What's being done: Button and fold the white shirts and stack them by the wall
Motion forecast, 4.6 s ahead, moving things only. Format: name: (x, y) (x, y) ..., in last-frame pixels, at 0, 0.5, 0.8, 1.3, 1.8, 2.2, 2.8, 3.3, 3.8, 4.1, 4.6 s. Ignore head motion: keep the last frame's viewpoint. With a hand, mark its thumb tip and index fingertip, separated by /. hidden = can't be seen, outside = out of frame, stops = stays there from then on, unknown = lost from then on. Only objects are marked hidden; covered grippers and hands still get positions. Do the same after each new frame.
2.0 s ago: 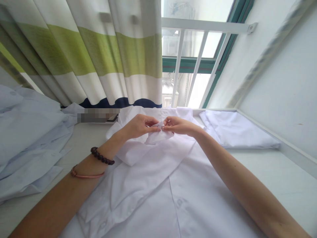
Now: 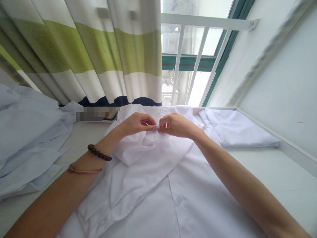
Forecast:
left hand: (156, 129)/(156, 127) (158, 126)/(157, 127) (156, 130)/(157, 129) (157, 129)/(157, 129) (159, 130)/(157, 129) (157, 130)/(157, 129) (156, 130)/(156, 129) (152, 126)/(155, 129) stops
right hand: (159, 131)/(163, 132) (160, 129)/(163, 131) (160, 131)/(163, 132) (161, 131)/(167, 136) (161, 130)/(166, 136) (160, 130)/(164, 135) (159, 128)/(159, 129) (159, 127)/(157, 127) (157, 125)/(154, 127) stops

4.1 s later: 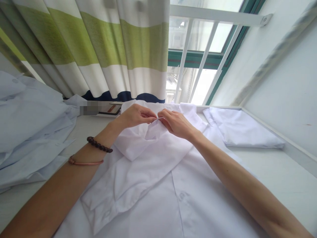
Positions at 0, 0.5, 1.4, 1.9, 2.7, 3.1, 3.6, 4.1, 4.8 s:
left hand: (156, 121)/(156, 120) (156, 122)/(156, 123) (159, 118)/(158, 119) (159, 120)/(159, 123) (154, 127)/(155, 128) (155, 123)/(158, 121) (156, 127)/(158, 121) (152, 110)/(152, 107) (133, 132)/(123, 129)
right hand: (161, 119)/(158, 120) (161, 121)/(159, 121) (164, 119)/(163, 120) (164, 120)/(164, 121) (160, 126)/(160, 126) (161, 132)/(160, 122) (177, 118)/(182, 119) (204, 110)/(195, 102) (202, 93)/(200, 89)

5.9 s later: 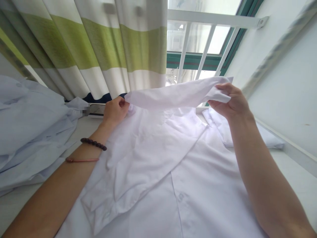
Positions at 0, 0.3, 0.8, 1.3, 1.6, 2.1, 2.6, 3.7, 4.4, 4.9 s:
left hand: (127, 103)/(126, 105) (127, 107)/(127, 96) (124, 108)/(125, 102) (122, 107)/(119, 98) (121, 127)/(128, 119) (135, 131)/(138, 122) (140, 122)/(139, 119) (137, 137)/(134, 137) (124, 130)/(129, 127) (131, 127)/(130, 120)
right hand: (215, 88)/(217, 85) (205, 96)/(207, 92) (216, 88)/(216, 81) (218, 89)/(219, 83) (206, 106)/(203, 97) (198, 121)/(195, 110) (218, 95)/(221, 96) (212, 124)/(206, 123) (183, 133)/(182, 124) (164, 124)/(165, 118)

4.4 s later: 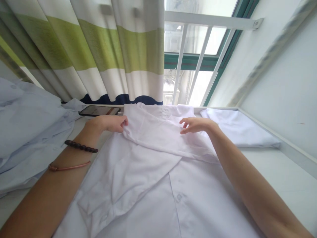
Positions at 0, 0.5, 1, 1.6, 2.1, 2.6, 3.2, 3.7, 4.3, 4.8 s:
white long-sleeved button-up shirt: (162, 169) (162, 168) (161, 157) (162, 155) (161, 154) (163, 156) (161, 160) (160, 166) (169, 170) (170, 171)
left hand: (122, 131)/(127, 128) (129, 128)/(127, 121) (112, 126)/(110, 127) (107, 117)/(107, 118) (118, 124)/(119, 120) (111, 122)/(112, 115) (106, 123)/(110, 115) (130, 130)/(137, 131) (167, 168)/(171, 149) (145, 139)/(146, 129)
right hand: (181, 133)/(180, 125) (163, 125)/(163, 118) (135, 121)/(136, 119) (132, 107)/(132, 108) unknown

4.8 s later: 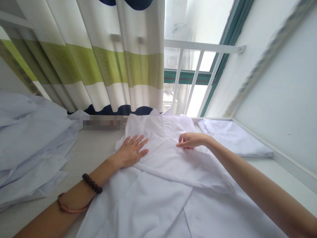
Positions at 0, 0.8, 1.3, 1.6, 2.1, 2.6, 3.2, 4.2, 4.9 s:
white long-sleeved button-up shirt: (171, 181) (175, 184) (175, 178) (173, 176) (170, 173) (169, 173) (171, 180) (169, 180) (166, 177)
left hand: (147, 149)/(148, 139) (115, 155)/(125, 144) (121, 146)/(121, 143) (118, 144)/(119, 141) (111, 144)/(112, 142) (111, 143)/(110, 142) (109, 145)/(108, 146) (156, 142)/(157, 134) (153, 141)/(154, 134)
right hand: (180, 148)/(182, 147) (138, 132)/(142, 129) (136, 117)/(134, 118) (135, 117)/(135, 116) (131, 115)/(131, 115) (131, 117)/(133, 108) (135, 119)/(136, 119) (190, 155)/(196, 151) (212, 171)/(203, 166)

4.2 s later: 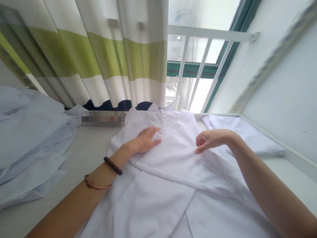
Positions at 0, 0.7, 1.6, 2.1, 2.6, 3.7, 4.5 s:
left hand: (159, 140)/(160, 130) (156, 138)/(156, 130) (213, 182)/(214, 181) (216, 186)/(218, 186) (216, 186)/(216, 186) (208, 180)/(213, 181) (213, 189)/(215, 192)
right hand: (197, 153)/(203, 149) (222, 171)/(210, 165) (227, 172)/(215, 167) (224, 169)/(215, 166) (229, 172)/(218, 166) (241, 189)/(230, 179) (237, 204)/(239, 193)

